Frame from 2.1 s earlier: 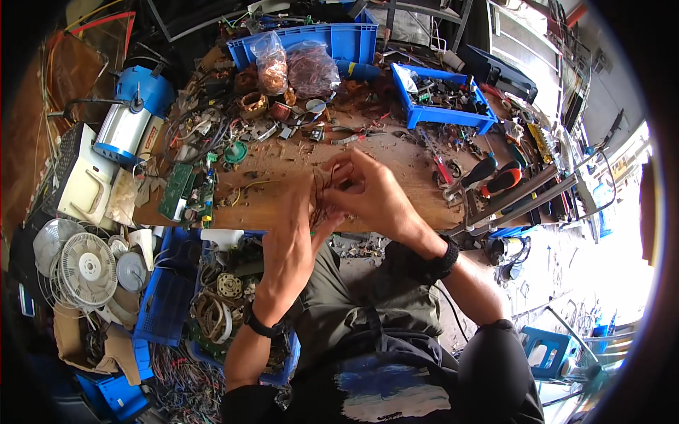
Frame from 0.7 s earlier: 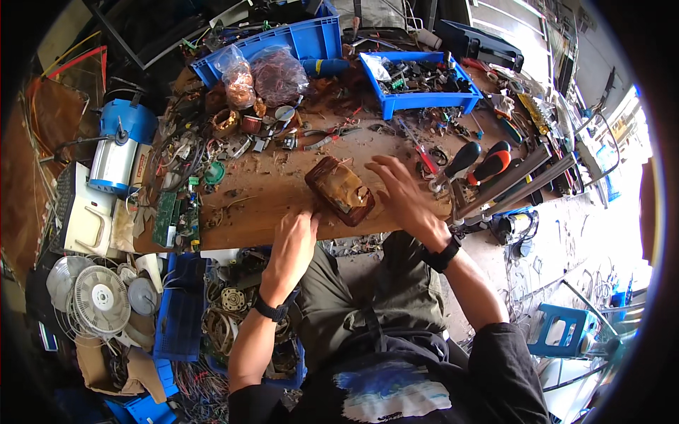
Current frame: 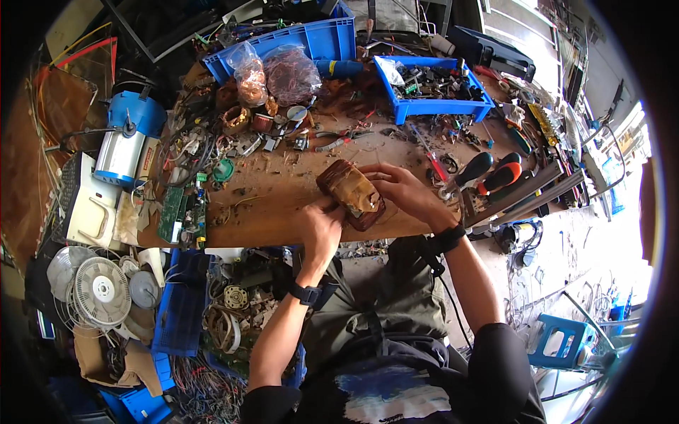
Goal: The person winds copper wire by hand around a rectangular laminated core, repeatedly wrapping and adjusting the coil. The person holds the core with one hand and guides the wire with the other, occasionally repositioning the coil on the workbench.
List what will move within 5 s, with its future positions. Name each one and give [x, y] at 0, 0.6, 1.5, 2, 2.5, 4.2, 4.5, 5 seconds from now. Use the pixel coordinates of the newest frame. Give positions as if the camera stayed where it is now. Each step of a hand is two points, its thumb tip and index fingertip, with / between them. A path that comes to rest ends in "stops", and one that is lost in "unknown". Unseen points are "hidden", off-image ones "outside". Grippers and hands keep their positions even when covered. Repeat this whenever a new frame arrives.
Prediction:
brown rectangular transformer coil core: [351, 195] [330, 203] stops
copper wire bundle: [356, 173] [392, 123] [300, 219] [297, 212] [292, 213] [280, 201] [297, 215] [316, 202]
left hand: [338, 206]/[340, 204] [317, 214]/[307, 188] [319, 221]/[312, 214] [284, 192]/[295, 202] [274, 184]/[290, 190] [292, 184]/[300, 194] [279, 184]/[286, 206] [327, 212]/[321, 194]
right hand: [369, 181]/[359, 176] [391, 121]/[391, 118] [312, 225]/[308, 197] [312, 225]/[312, 213] [310, 222]/[312, 213] [311, 238]/[300, 219] [318, 255]/[297, 233] [395, 175]/[389, 163]

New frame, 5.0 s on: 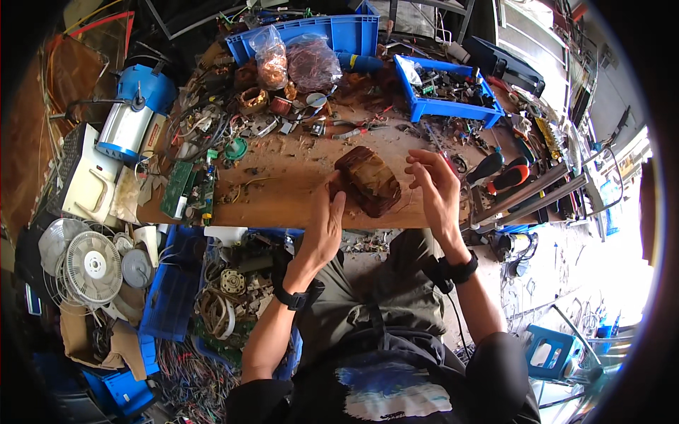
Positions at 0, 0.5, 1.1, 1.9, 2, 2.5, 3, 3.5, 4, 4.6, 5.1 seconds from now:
brown rectangular transformer coil core: [368, 180] [372, 181] [370, 181] [362, 196] [362, 196] [362, 196] [372, 179] [373, 179] [362, 191] [362, 191] [371, 180]
copper wire bundle: [332, 187] [324, 198] [331, 182] [343, 151] [334, 161] [340, 194] [368, 177] [393, 163] [326, 154] [337, 200] [353, 165]
left hand: [343, 197]/[338, 179] [343, 199]/[331, 191] [353, 197]/[353, 190] [330, 185]/[317, 152] [326, 187]/[320, 156] [330, 210]/[331, 187] [349, 200]/[351, 189] [343, 198]/[348, 185] [317, 177]/[308, 149] [331, 214]/[330, 196] [356, 196]/[357, 188]
right hand: [413, 166]/[408, 155] [380, 169]/[373, 163] [379, 170]/[370, 170] [343, 153]/[346, 131] [334, 163]/[338, 145] [362, 182]/[359, 160] [385, 177]/[377, 173] [395, 159]/[397, 151] [332, 150]/[342, 124] [388, 156]/[388, 145] [388, 169]/[383, 163]

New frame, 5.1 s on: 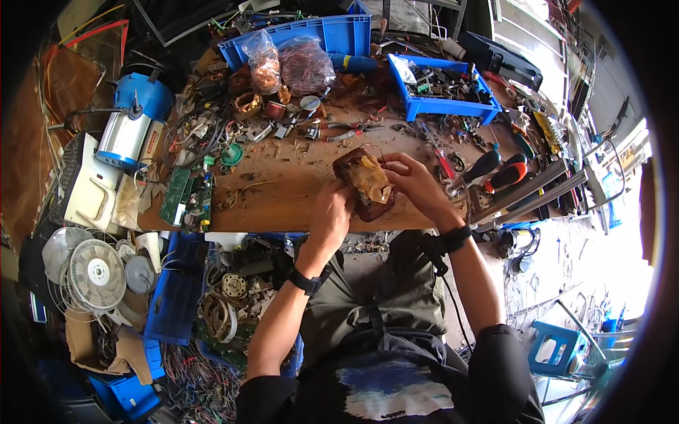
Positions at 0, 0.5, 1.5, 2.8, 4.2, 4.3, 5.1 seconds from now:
brown rectangular transformer coil core: [365, 183] [361, 191] [361, 191] [366, 184] [355, 203] stops
copper wire bundle: [347, 169] [365, 123] [329, 193] hidden [339, 180] [339, 181] [324, 173]
left hand: [352, 199]/[354, 191] [329, 190]/[314, 163] [334, 203]/[324, 175] [352, 198]/[354, 185] [342, 189]/[344, 188] [342, 189]/[344, 190] [323, 185]/[330, 172]
right hand: [384, 171]/[379, 165] [371, 129]/[369, 109] [334, 185]/[340, 169] [385, 169]/[383, 157] [357, 101]/[352, 141] [356, 102]/[351, 142] [331, 112]/[326, 141]

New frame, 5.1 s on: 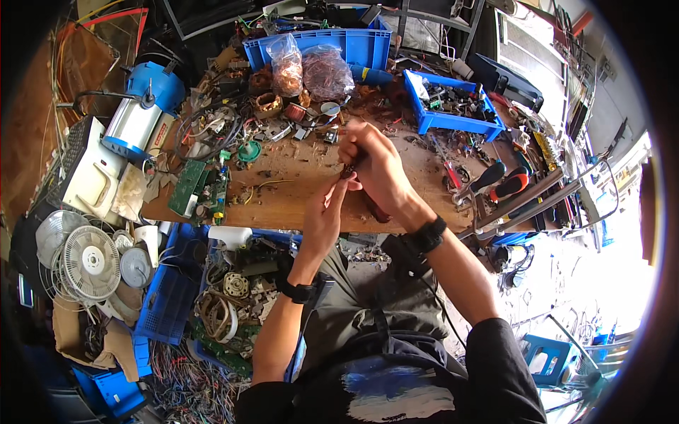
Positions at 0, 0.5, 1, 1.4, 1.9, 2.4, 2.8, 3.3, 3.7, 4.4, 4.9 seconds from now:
brown rectangular transformer coil core: [376, 204] [376, 204] [376, 204] [378, 189] [377, 188] [379, 188] [387, 192] stops
copper wire bundle: [349, 172] [350, 178] [334, 190] [349, 199] [370, 181] [391, 162] [408, 146] [345, 178] [353, 200] [407, 148] [349, 186]
left hand: [345, 184]/[351, 173] [354, 188]/[361, 188] [341, 200]/[340, 199] [345, 212]/[333, 214] [354, 211]/[351, 202] [360, 199]/[359, 194] [357, 196]/[349, 174] [338, 195]/[338, 172] [345, 211]/[348, 197] [348, 200]/[343, 182] [340, 198]/[342, 180]
right hand: [364, 115]/[356, 141] [342, 139]/[344, 183] [327, 158]/[336, 150] [402, 178]/[393, 173] [390, 181]/[383, 175] [396, 170]/[387, 167] [407, 144]/[412, 139] [348, 172]/[349, 164] [407, 158]/[401, 153] [416, 140]/[418, 136] [358, 177]/[357, 169]

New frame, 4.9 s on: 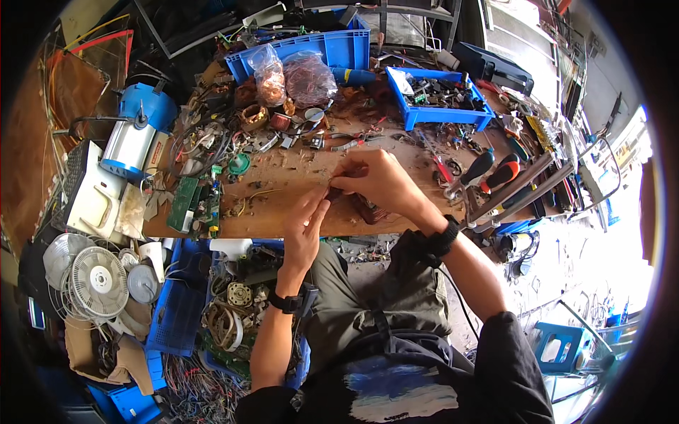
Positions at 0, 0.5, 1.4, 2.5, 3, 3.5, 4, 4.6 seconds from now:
brown rectangular transformer coil core: [368, 205] [368, 189] [367, 188] [364, 202] [366, 190] stops
copper wire bundle: [333, 192] hidden hidden [332, 194] [334, 202] hidden hidden [405, 121]
left hand: [326, 204]/[326, 186] [352, 205]/[354, 195] [352, 196]/[355, 191] [324, 209]/[321, 194] [328, 218]/[325, 206] [353, 208]/[356, 193] [354, 202]/[358, 194] [339, 196]/[334, 173]
right hand: [340, 182]/[338, 174] [382, 181]/[375, 179] [384, 175]/[380, 171] [344, 176]/[352, 158] [381, 181]/[372, 175] [381, 179]/[372, 175] [385, 181]/[381, 173] [384, 128]/[394, 117]

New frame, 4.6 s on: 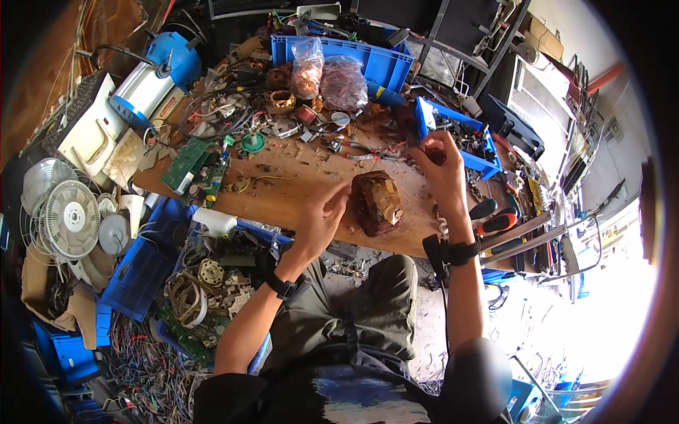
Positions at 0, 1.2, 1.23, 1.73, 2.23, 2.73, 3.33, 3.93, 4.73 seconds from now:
brown rectangular transformer coil core: [377, 202] [378, 202] [379, 202] [382, 206] [382, 206] [377, 202] [376, 203] [375, 204] [366, 214]
copper wire bundle: [431, 152] hidden hidden [422, 157] [331, 203] [342, 212] hidden hidden [331, 188]
left hand: [348, 202]/[349, 179] [359, 209]/[360, 204] [360, 209]/[360, 205] [359, 199]/[348, 168] [341, 215]/[332, 182] [341, 223]/[340, 213] [358, 219]/[354, 218] [354, 216]/[355, 210] [339, 204]/[329, 179]
right hand: [410, 151]/[422, 144] [386, 200]/[379, 193] [386, 200]/[379, 194] [426, 154]/[427, 147] [340, 187]/[343, 188] [399, 193]/[394, 185] [388, 200]/[380, 195] [399, 194]/[393, 187] [351, 182]/[348, 165]

